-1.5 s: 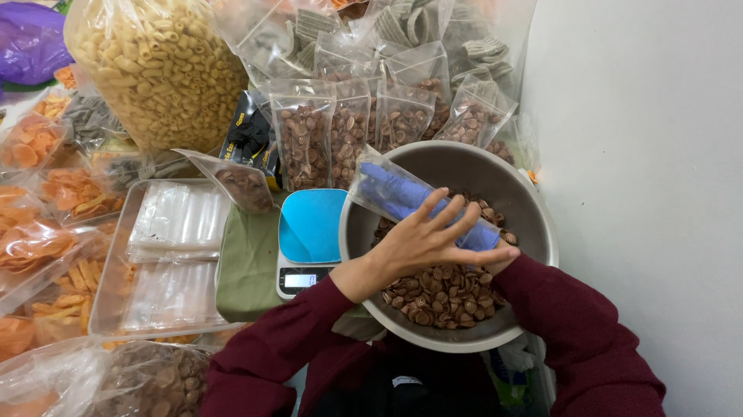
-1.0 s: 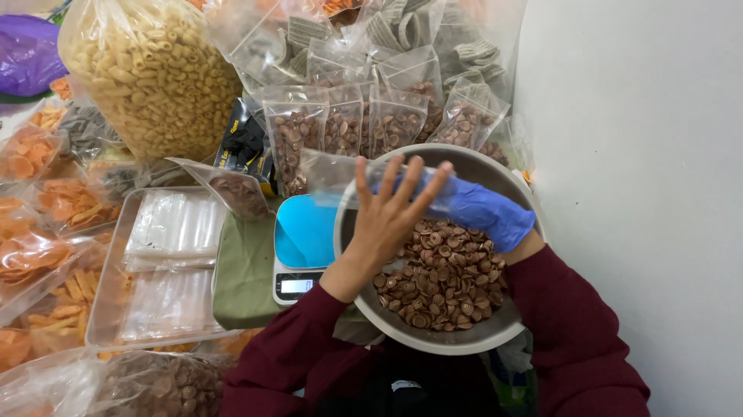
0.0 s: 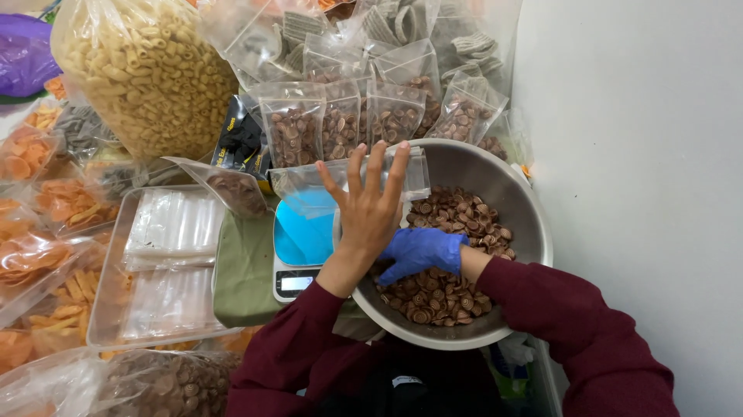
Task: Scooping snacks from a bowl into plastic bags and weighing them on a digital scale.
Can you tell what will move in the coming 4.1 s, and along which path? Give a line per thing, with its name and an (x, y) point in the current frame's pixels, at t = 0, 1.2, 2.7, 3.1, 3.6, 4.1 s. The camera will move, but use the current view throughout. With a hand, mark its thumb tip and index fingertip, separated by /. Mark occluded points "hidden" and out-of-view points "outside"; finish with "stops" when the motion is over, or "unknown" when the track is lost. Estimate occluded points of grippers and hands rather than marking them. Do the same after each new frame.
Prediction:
clear plastic zip bag: (348, 183) (361, 187) (420, 204) stops
handful of brown spiral snacks: hidden hidden hidden (485, 143) (480, 154) (477, 160)
left hand: (385, 170)/(406, 143) (398, 180)/(425, 150) (446, 215)/(426, 150) stops
right hand: (380, 287)/(377, 264) (407, 249)/(419, 185) (448, 159)/(446, 138) (493, 127)/(491, 114) (485, 136)/(481, 129) (488, 138)/(476, 136)

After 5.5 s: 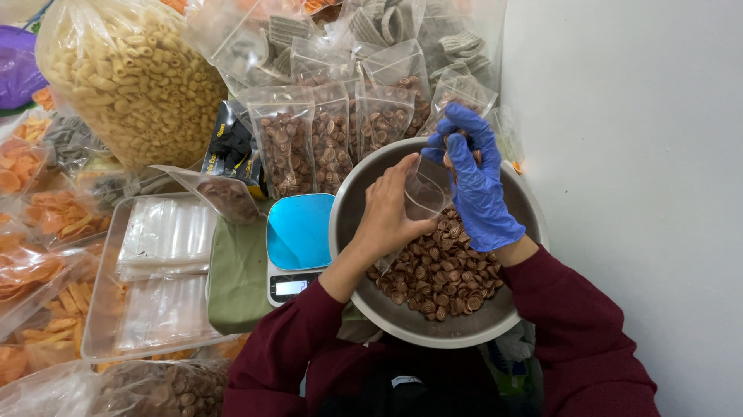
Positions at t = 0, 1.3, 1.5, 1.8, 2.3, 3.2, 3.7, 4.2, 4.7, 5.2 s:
clear plastic zip bag: (412, 212) (410, 204) (413, 201) (402, 200) (402, 196) (404, 198) (405, 200) (404, 204) (412, 210) (412, 211)
handful of brown spiral snacks: hidden hidden hidden hidden hidden hidden hidden (441, 166) (481, 149) (467, 160)
left hand: (439, 221)/(417, 153) (434, 216)/(412, 148) (437, 216)/(413, 151) (432, 212)/(399, 147) (426, 209)/(400, 146) (430, 210)/(401, 149) (431, 209)/(400, 149) (430, 211)/(402, 150) (433, 225)/(417, 160) (432, 226)/(416, 160)
right hand: (454, 132)/(450, 111) (444, 164)/(419, 174) (468, 150)/(440, 131) (431, 192)/(418, 181) (423, 205)/(409, 187) (409, 195)/(398, 180) (411, 186)/(403, 173) (440, 165)/(438, 151) (513, 115)/(486, 120) (497, 125)/(472, 137)

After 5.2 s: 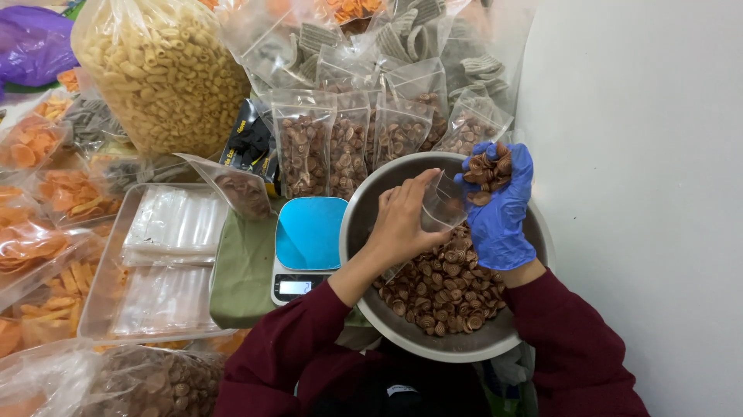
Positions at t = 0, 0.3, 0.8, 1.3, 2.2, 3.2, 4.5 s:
handful of brown spiral snacks: (489, 173) (484, 172) (487, 171) (487, 177) (477, 184) hidden hidden
left hand: (448, 233)/(438, 168) (448, 233)/(438, 167) (447, 234)/(437, 167) (448, 233)/(438, 167) (448, 234)/(436, 168) (446, 235)/(436, 168) (444, 216)/(423, 160)
right hand: (522, 141)/(496, 151) (511, 146)/(494, 158) (513, 148)/(493, 157) (511, 148)/(491, 159) (502, 151)/(486, 151) (463, 161)/(440, 157) (395, 257)/(404, 229)

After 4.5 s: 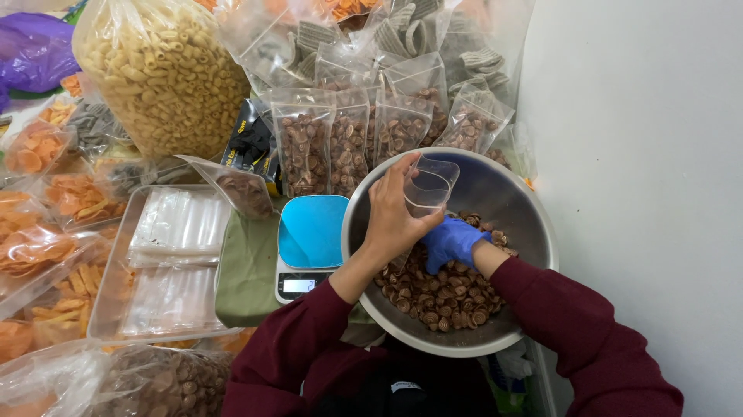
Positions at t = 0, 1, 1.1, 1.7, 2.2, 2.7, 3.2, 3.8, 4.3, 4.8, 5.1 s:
handful of brown spiral snacks: hidden (487, 153) (485, 157) (473, 169) (469, 169) (467, 173) (471, 170) (475, 176) (457, 192) hidden hidden
left hand: (443, 208)/(421, 152) (447, 222)/(433, 161) (447, 223)/(434, 161) (445, 225)/(432, 161) (443, 225)/(431, 161) (443, 225)/(431, 161) (444, 225)/(432, 162) (444, 227)/(431, 162) (443, 227)/(430, 162) (445, 232)/(436, 165) (445, 229)/(435, 165)
right hand: (394, 251)/(404, 222) (502, 128)/(486, 122) (503, 129)/(486, 124) (494, 137)/(489, 137) (486, 139)/(482, 141) (479, 142)/(480, 142) (471, 142)/(479, 144) (493, 139)/(475, 153) (477, 139)/(450, 146) (539, 147)/(503, 128) (540, 158)/(467, 122)

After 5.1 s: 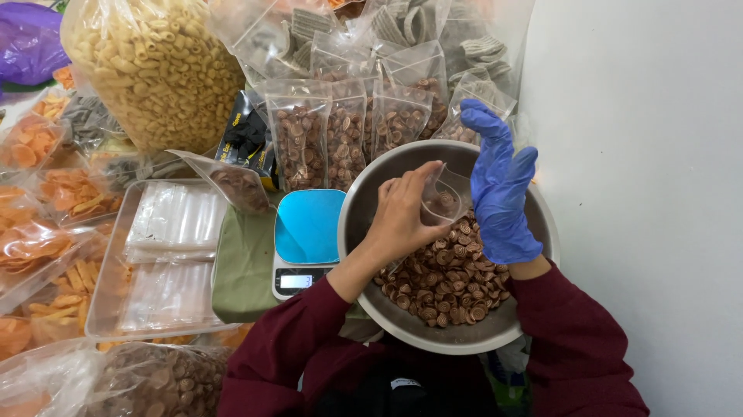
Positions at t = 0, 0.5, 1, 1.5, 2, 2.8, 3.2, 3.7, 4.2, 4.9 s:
clear plastic zip bag: (431, 212) (421, 199) (413, 193) (417, 194) (429, 213) (435, 212) stops
handful of brown spiral snacks: hidden hidden hidden hidden (469, 154) (482, 170) (478, 168) (478, 175) (470, 179) (479, 176)
left hand: (448, 225)/(439, 159) (455, 202)/(415, 154) (438, 194)/(405, 147) (443, 196)/(414, 147) (451, 224)/(436, 162) (451, 225)/(440, 162) stops
right hand: (548, 154)/(472, 116) (431, 236)/(427, 217) (420, 259)/(415, 233) (440, 176)/(430, 157) (496, 135)/(475, 129) (500, 128)/(483, 145) (481, 135)/(483, 144) (488, 135)/(484, 149) (495, 131)/(487, 152) (490, 139)/(481, 159)

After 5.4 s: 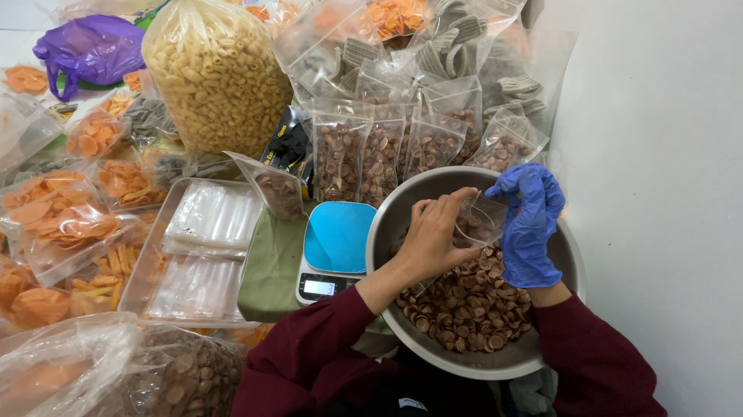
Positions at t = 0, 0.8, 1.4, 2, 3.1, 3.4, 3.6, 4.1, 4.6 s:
handful of brown spiral snacks: hidden hidden hidden hidden (507, 209) (504, 213) (503, 211) (488, 204) hidden
right hand: (526, 166)/(507, 187) (519, 170)/(499, 191) (517, 171)/(498, 190) (516, 173)/(495, 190) (506, 175)/(490, 186) (510, 170)/(493, 184) (513, 167)/(493, 181) (491, 177)/(460, 169) (482, 178)/(475, 144)

